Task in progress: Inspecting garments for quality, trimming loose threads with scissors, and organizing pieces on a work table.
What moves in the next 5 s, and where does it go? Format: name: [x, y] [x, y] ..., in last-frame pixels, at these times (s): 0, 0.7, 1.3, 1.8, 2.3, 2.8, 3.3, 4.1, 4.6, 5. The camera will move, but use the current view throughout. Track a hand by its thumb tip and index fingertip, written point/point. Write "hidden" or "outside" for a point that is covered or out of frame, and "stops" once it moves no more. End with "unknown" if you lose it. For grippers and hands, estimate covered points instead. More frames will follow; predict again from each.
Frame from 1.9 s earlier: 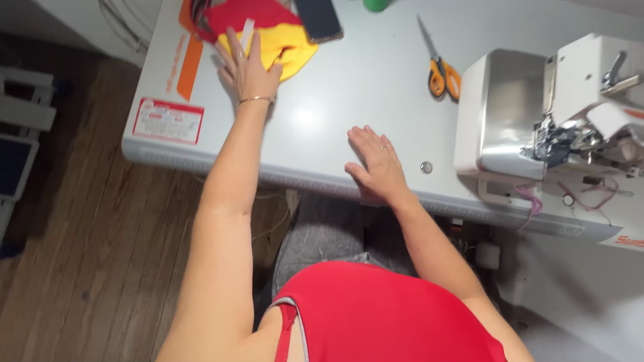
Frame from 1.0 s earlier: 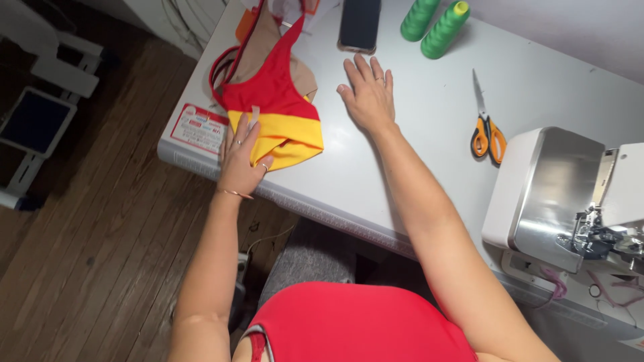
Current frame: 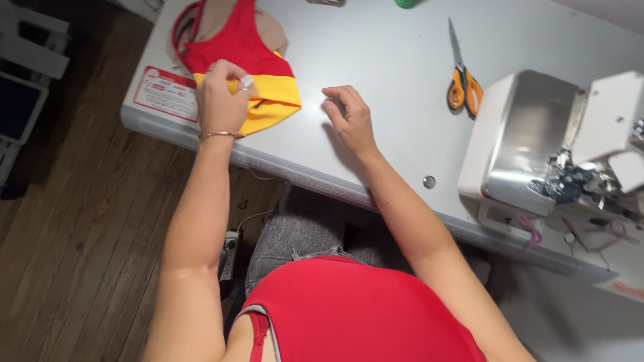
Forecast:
red and yellow bikini top: [241, 58] [241, 58] [235, 60] [233, 51] [343, 65] [330, 38] [313, 97] [329, 88] [295, 13] [321, 120]
small white fabric label: [247, 83] [378, 94] [339, 0] [339, 0] [339, 0] [339, 0] [339, 0] [339, 0] hidden hidden
left hand: [240, 85]/[241, 81] [291, 96]/[300, 77] [218, 121]/[211, 100] [256, 97]/[222, 66] [232, 65]/[238, 59] [190, 14]/outside [253, 120]/[237, 104] [223, 104]/[224, 106] outside [225, 138]/[235, 126]
right hand: [327, 103]/[323, 95] [379, 96]/[382, 89] [304, 82]/[310, 48] [294, 64]/[281, 62] [513, 74]/[524, 98] [485, 56]/[493, 46] [378, 160]/[386, 145] [441, 105]/[443, 93] unknown

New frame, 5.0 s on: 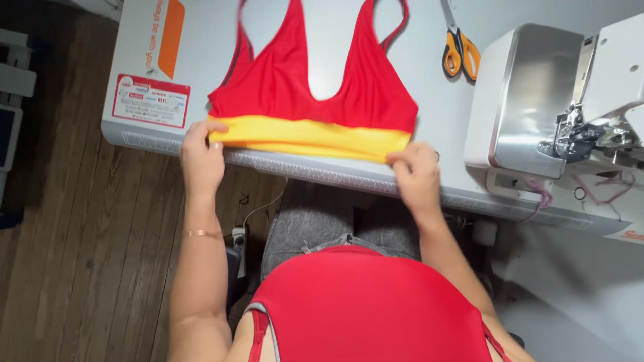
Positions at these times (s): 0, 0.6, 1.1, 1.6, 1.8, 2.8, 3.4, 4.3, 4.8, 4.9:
red and yellow bikini top: [314, 113] [307, 120] [311, 119] [300, 126] [305, 135] [325, 84] [346, 89] [332, 153] [342, 152] [346, 150]
left hand: [215, 140]/[223, 126] [283, 155]/[282, 137] [276, 147]/[271, 134] [227, 142]/[234, 147] [254, 166]/[249, 166] [265, 100]/[263, 96] [245, 130]/[227, 114] [316, 143]/[321, 137] [336, 118]/[336, 126] [338, 128]/[337, 135]
right hand: [399, 157]/[391, 153] [332, 162]/[330, 131] [337, 158]/[340, 149] [374, 160]/[362, 145] [391, 159]/[382, 161] [338, 111]/[328, 109] [295, 97]/[293, 107] [322, 76]/[324, 74] [381, 116]/[367, 112] [384, 109]/[371, 98]

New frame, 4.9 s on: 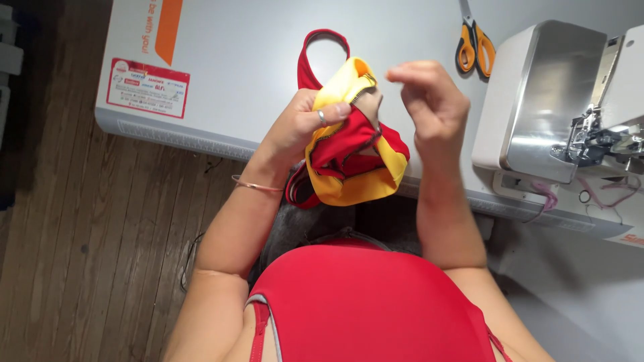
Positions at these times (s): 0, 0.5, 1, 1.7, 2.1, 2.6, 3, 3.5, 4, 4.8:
red and yellow bikini top: [352, 136] [336, 143] [346, 153] [328, 155] [332, 154] [358, 163] [373, 165] stops
small white fabric label: hidden hidden hidden outside [352, 26] [402, 76] [414, 82] [412, 87] [413, 104] hidden
left hand: [345, 112]/[344, 120] [306, 100]/[313, 84] [324, 115]/[323, 118] [307, 104]/[312, 107] [333, 70]/[334, 51] [391, 79]/[388, 81] [399, 87]/[394, 87] [406, 94]/[400, 95] [402, 96]/[392, 102] [397, 93]/[395, 80]
right hand: [396, 93]/[383, 82] [364, 103]/[360, 101] [344, 65]/[344, 61] outside [362, 29]/[361, 32] [409, 81]/[397, 63] [430, 83]/[407, 66] [414, 92]/[417, 68] [424, 93]/[415, 69] [398, 133]/[402, 136]

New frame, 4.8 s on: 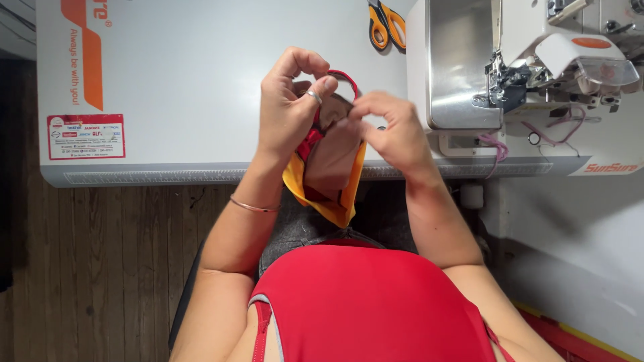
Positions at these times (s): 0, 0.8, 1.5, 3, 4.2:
red and yellow bikini top: [328, 161] [321, 89] [336, 102] [344, 96] [347, 124]
small white fabric label: hidden hidden [355, 87] [343, 106] [324, 114]
left hand: [332, 83]/[326, 71] [315, 83]/[327, 70] [345, 95]/[348, 100] [339, 103]/[347, 98] [317, 107]/[317, 112]
right hand: [346, 121]/[350, 123] [332, 56]/[328, 67] [368, 83]/[360, 80] [350, 105]/[346, 102] [371, 101]/[369, 116]

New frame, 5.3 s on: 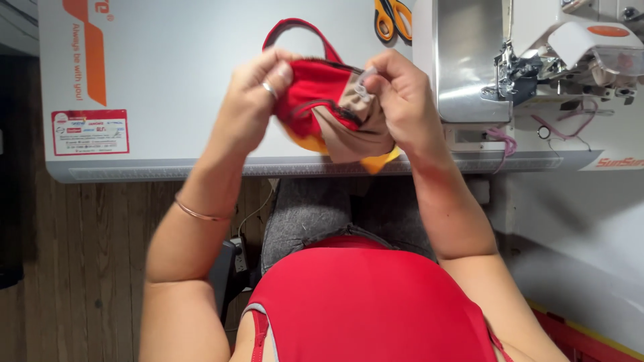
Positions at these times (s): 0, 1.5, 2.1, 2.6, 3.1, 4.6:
red and yellow bikini top: [332, 109] [337, 148] [341, 154] [341, 154] [344, 150] [349, 147]
left hand: [293, 70]/[303, 75] [361, 85]/[354, 95] [356, 89]/[352, 101] [356, 94]/[343, 101] [357, 95]/[343, 101] [345, 97]/[348, 96]
right hand: [363, 78]/[366, 89] [377, 100]/[379, 99] [366, 102]/[369, 109] [362, 103]/[367, 113] [370, 81]/[371, 91] [376, 87]/[367, 100]

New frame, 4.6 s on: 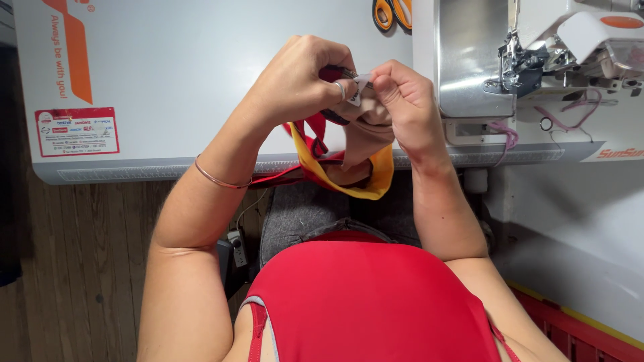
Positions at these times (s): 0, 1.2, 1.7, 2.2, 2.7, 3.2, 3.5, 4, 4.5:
red and yellow bikini top: [347, 141] [328, 155] [357, 140] [393, 114] [406, 142] [390, 156] [385, 135] [408, 148] [407, 151]
small white fabric label: [358, 88] [322, 102] [379, 122] [456, 97] [434, 113] [416, 124] [437, 108] [449, 102] [449, 97]
left hand: [343, 89]/[345, 87] [276, 132]/[290, 131] [308, 106]/[323, 82] unknown
right hand: [375, 79]/[365, 92] [319, 86]/[326, 89] [385, 110]/[386, 115] [463, 98]/[456, 103] [438, 112]/[436, 121] [417, 117]/[417, 124] [442, 108]/[436, 115] [450, 103]/[458, 110] [446, 102]/[454, 110]

